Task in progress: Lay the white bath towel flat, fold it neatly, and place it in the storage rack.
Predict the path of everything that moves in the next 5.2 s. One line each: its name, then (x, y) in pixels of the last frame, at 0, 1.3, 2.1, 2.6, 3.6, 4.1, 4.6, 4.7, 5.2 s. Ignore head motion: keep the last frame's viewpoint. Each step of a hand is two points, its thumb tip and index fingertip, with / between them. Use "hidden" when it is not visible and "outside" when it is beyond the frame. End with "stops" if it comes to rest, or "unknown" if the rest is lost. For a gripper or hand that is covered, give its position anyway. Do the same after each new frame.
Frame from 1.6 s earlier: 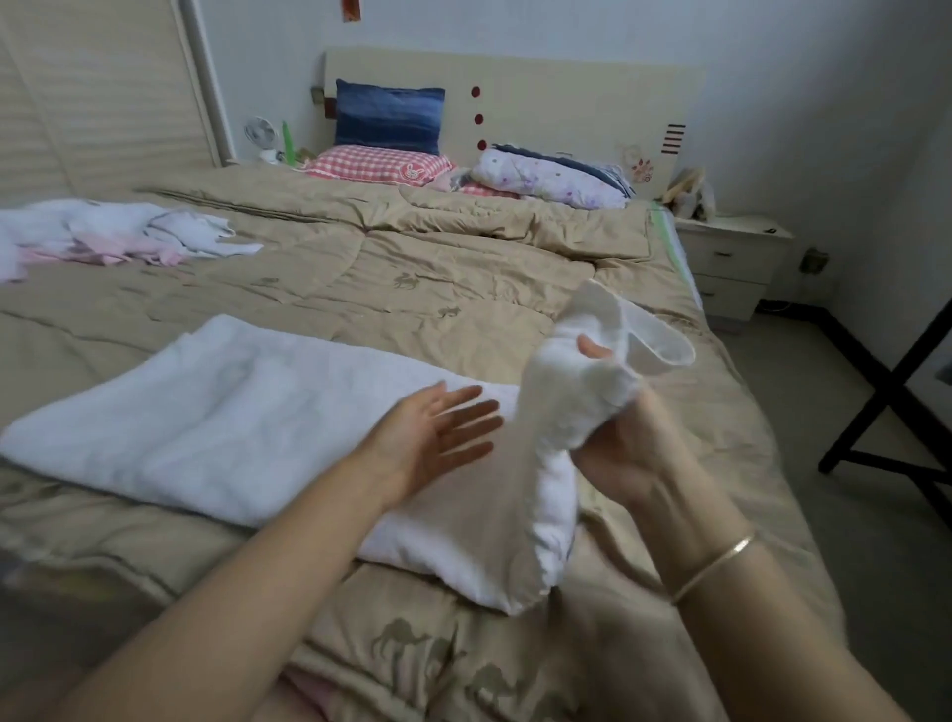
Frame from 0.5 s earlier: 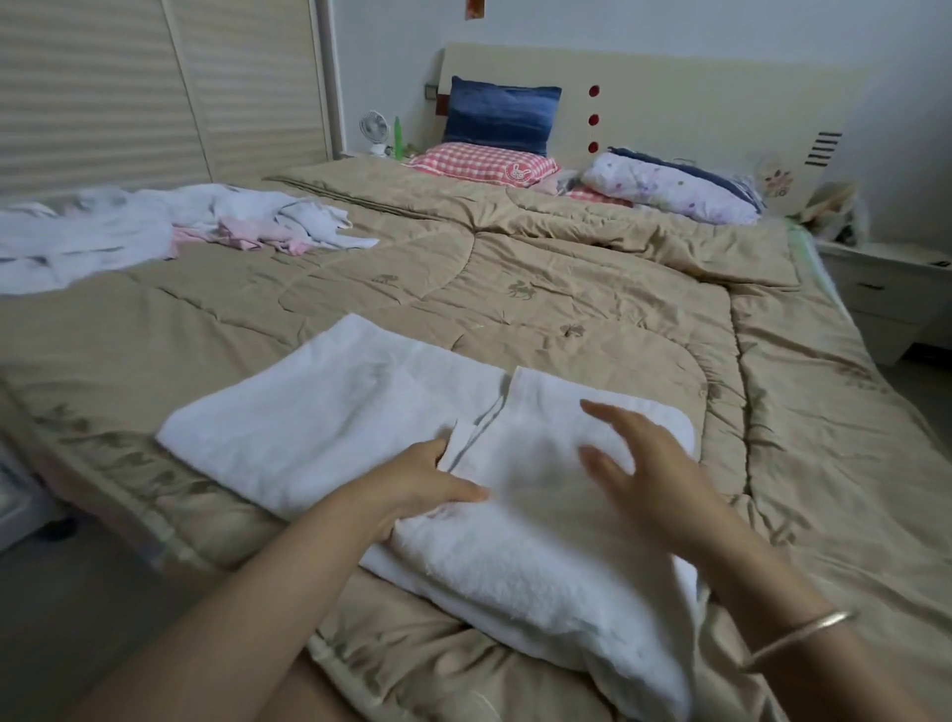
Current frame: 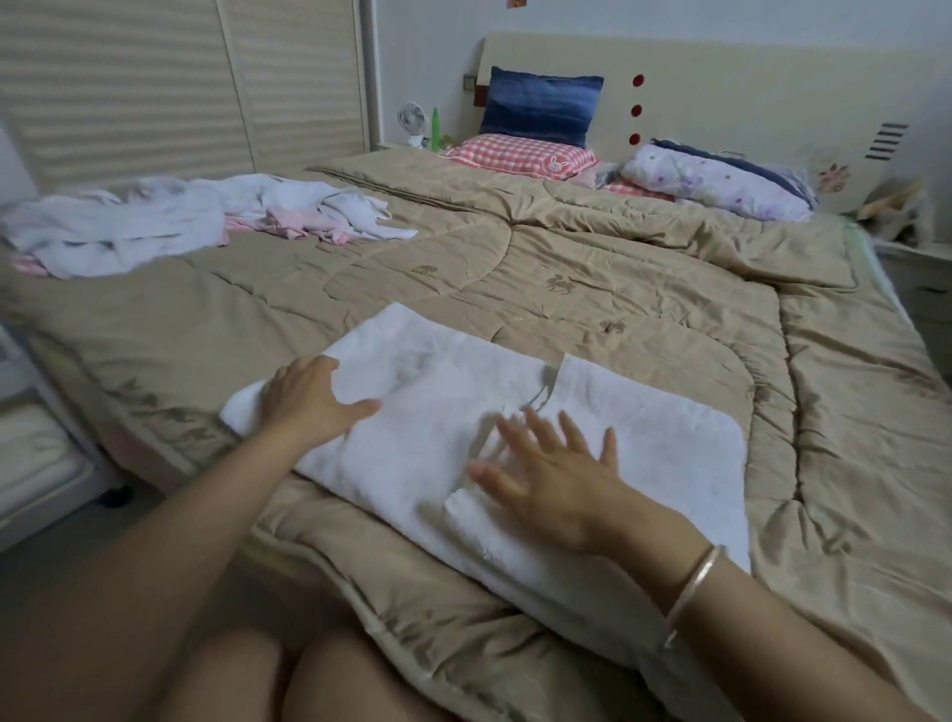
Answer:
white bath towel: (498, 454) (611, 492) (611, 515) (601, 517) (479, 483) (153, 453) outside outside outside
left hand: (387, 401)/(335, 364) (715, 512)/(683, 510) (707, 572)/(638, 446) (708, 581)/(637, 455) (343, 405)/(342, 450) unknown
right hand: (475, 463)/(497, 405) (775, 371)/(669, 407) (726, 460)/(729, 446) (621, 397)/(648, 396) (561, 423)/(557, 464) unknown

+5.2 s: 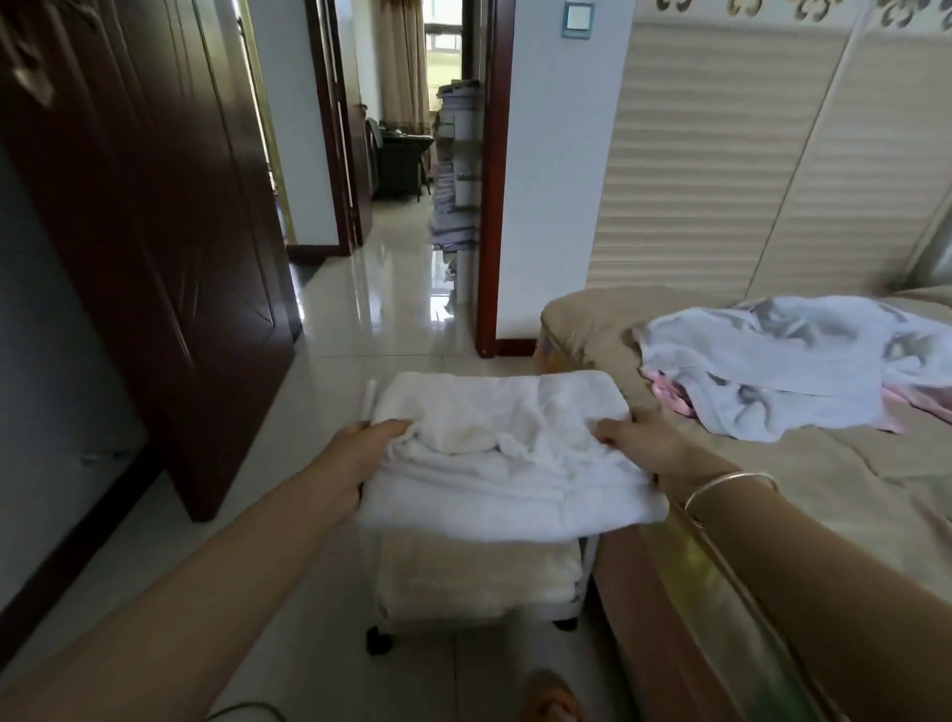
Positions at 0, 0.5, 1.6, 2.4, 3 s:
white bath towel: (506, 451) (483, 433) (475, 440) (491, 433) (491, 433)
white bath towel with embossed lettering: (811, 354) (811, 354) (811, 354) (820, 354) (830, 377)
left hand: (414, 423)/(412, 432) (427, 424)/(407, 419) (457, 416)/(442, 392) (719, 407)/(745, 396) (768, 401)/(751, 366)
right hand: (595, 428)/(603, 439) (547, 422)/(557, 416) (475, 422)/(486, 394) (758, 435)/(759, 414) (896, 444)/(898, 461)

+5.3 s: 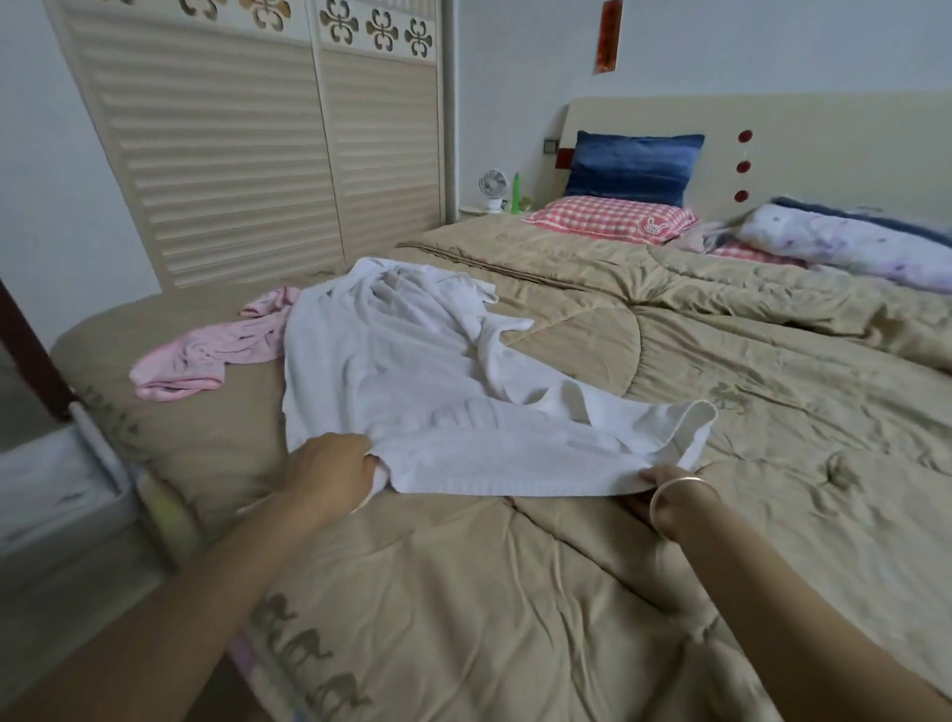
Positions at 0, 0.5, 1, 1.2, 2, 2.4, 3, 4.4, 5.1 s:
white bath towel with embossed lettering: (431, 380) (545, 483) (816, 612) (942, 644) (863, 618) outside outside (713, 532) (785, 456)
left hand: (365, 448)/(357, 462) outside outside unknown

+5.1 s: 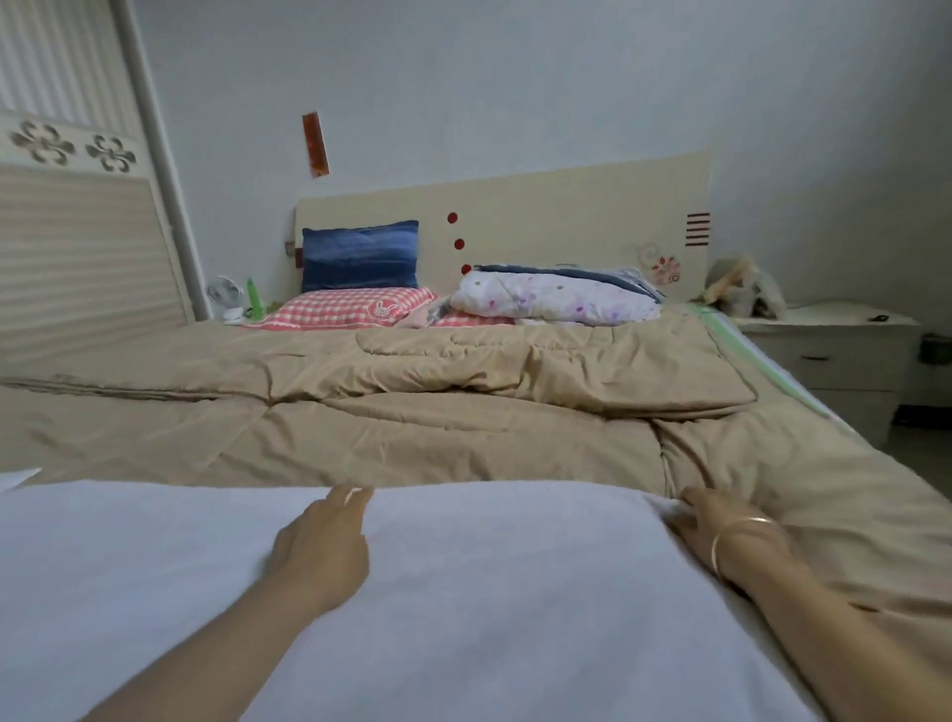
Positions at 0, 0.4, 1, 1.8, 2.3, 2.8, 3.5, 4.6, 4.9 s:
white bath towel with embossed lettering: (402, 595) (480, 626) (504, 622) (505, 609) (506, 619) (441, 622) outside hidden hidden
left hand: (357, 525)/(369, 478) (464, 494)/(450, 503) (455, 475)/(443, 455) (418, 490)/(421, 453) (589, 526)/(584, 497) (698, 644)/(662, 571) unknown
right hand: (667, 511)/(682, 515) (686, 515)/(698, 483) (808, 493)/(823, 464) (800, 457)/(792, 453) (643, 540)/(669, 506) (728, 495)/(728, 466) unknown

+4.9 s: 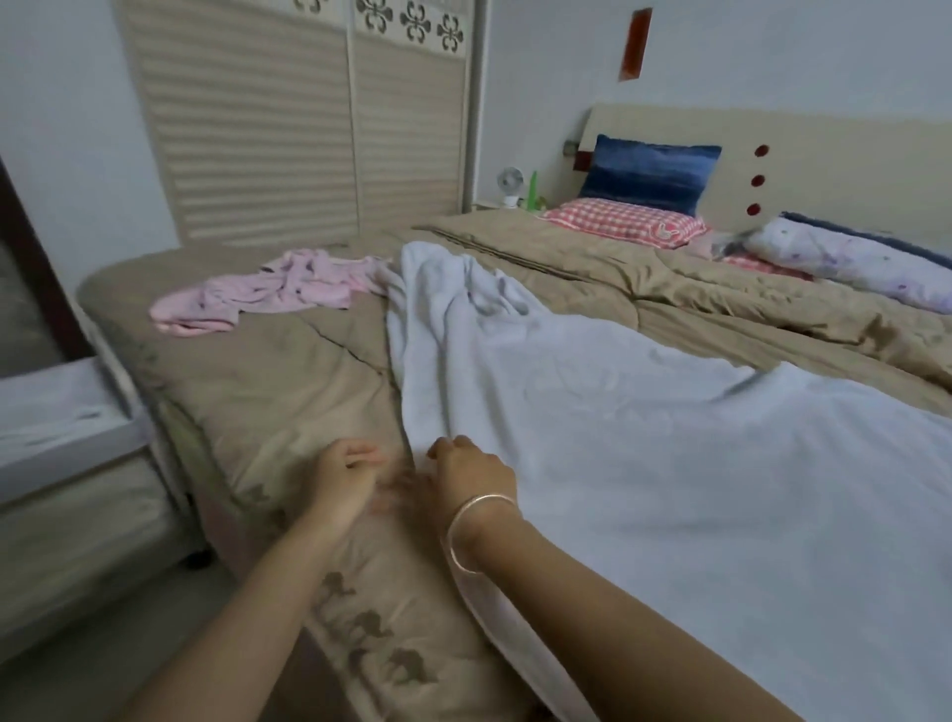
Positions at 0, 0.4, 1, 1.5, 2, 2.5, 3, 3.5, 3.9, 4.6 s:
white bath towel with embossed lettering: (654, 447) (532, 356) (504, 365) (479, 356) (459, 333) (350, 280) (376, 302) (441, 353) (445, 388) (544, 459)
left hand: (360, 469)/(375, 448) (290, 404)/(308, 394) (316, 370)/(302, 400) (340, 331)/(329, 346) (338, 296)/(337, 303) (189, 310)/(175, 292) (295, 301)/(302, 289) (326, 430)/(345, 424) (271, 461)/(276, 464) outside/(624, 720)
right hand: (422, 464)/(433, 450) (330, 396)/(330, 408) (355, 415)/(348, 427) (343, 362)/(327, 363) (343, 306)/(331, 308) (334, 300)/(327, 300) (283, 345)/(301, 353) (384, 495)/(420, 491) (377, 544)/(382, 551) outside

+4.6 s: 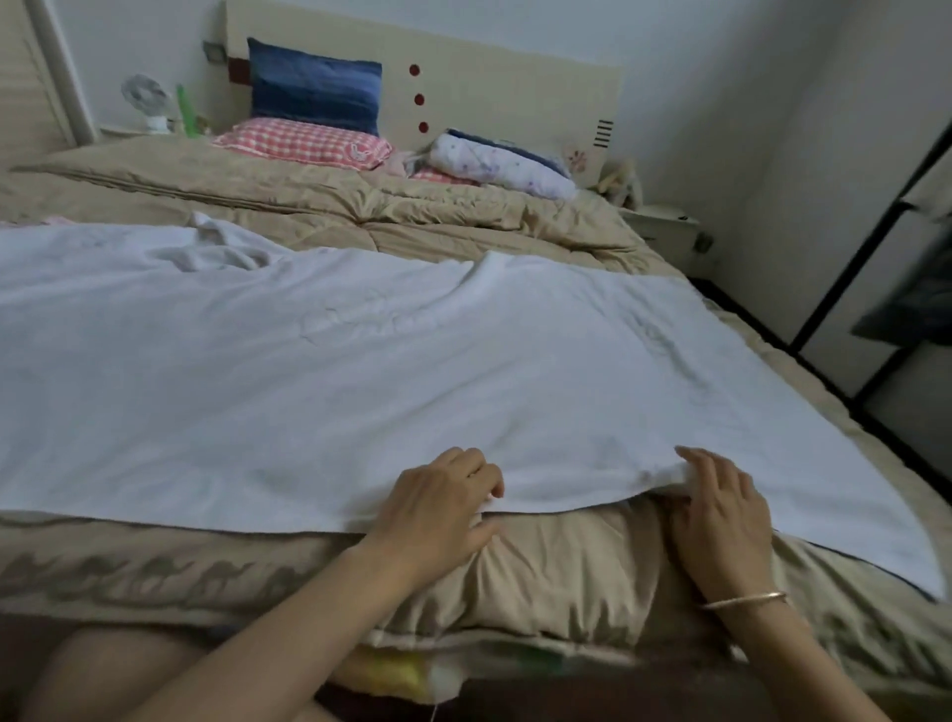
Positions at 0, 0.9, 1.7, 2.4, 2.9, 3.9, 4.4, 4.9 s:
white bath towel with embossed lettering: (372, 372) (423, 396) (470, 396) (384, 339) (350, 320) (357, 302) (354, 312) (347, 299)
left hand: (502, 515)/(501, 496) (613, 542)/(609, 548) (784, 596)/(781, 606) (299, 343)/(319, 342) (261, 293)/(277, 285) (322, 275)/(321, 282) (308, 244)/(289, 232) (322, 211)/(305, 231)
right hand: (690, 511)/(683, 462) (862, 532)/(877, 538) (930, 560)/outside (321, 355)/(339, 344) (294, 269)/(290, 280) (369, 275)/(371, 276) (374, 232)/(380, 252) (384, 227)/(387, 234)

